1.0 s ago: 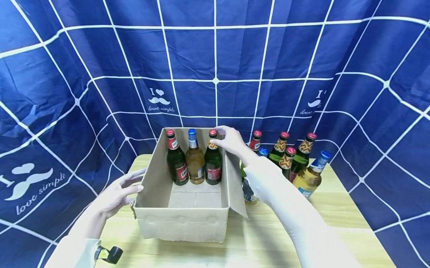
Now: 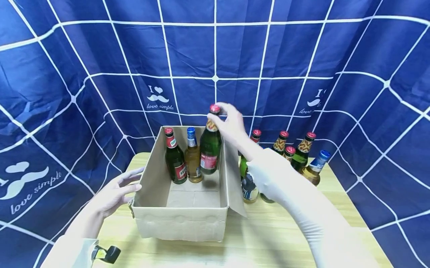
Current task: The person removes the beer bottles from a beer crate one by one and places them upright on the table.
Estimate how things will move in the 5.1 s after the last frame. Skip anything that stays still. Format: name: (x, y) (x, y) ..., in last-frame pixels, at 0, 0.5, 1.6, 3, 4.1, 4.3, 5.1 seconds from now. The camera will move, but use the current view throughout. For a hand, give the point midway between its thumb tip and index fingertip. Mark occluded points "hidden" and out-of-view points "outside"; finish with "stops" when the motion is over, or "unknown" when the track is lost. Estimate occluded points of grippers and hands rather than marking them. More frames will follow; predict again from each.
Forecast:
green beer bottle with gold neck label: (210, 144) (228, 118) (306, 191) (319, 200) stops
right hand: (217, 109) (245, 53) (330, 160) (332, 147) (200, 106) (197, 112) (195, 133)

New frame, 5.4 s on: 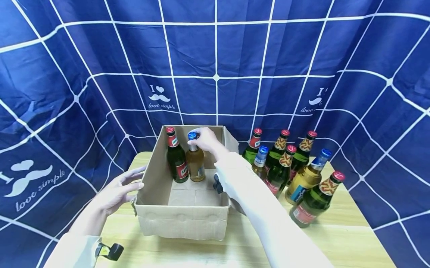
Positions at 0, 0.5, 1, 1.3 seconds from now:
clear golden beer bottle with blue cap: (195, 159) (193, 161) (187, 130) (211, 115)
right hand: (195, 138) (192, 131) (194, 80) (226, 45)

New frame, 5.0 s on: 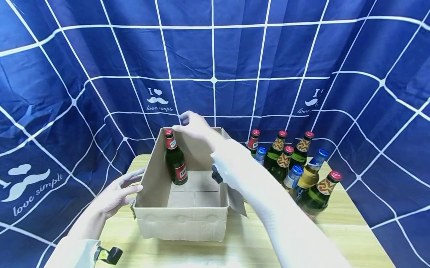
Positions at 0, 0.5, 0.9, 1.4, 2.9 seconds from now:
green beer bottle with red and white labels: (175, 160) (175, 160) (175, 160) (175, 163) (187, 129)
right hand: (183, 122) (177, 134) (175, 136) (172, 146) (185, 73)

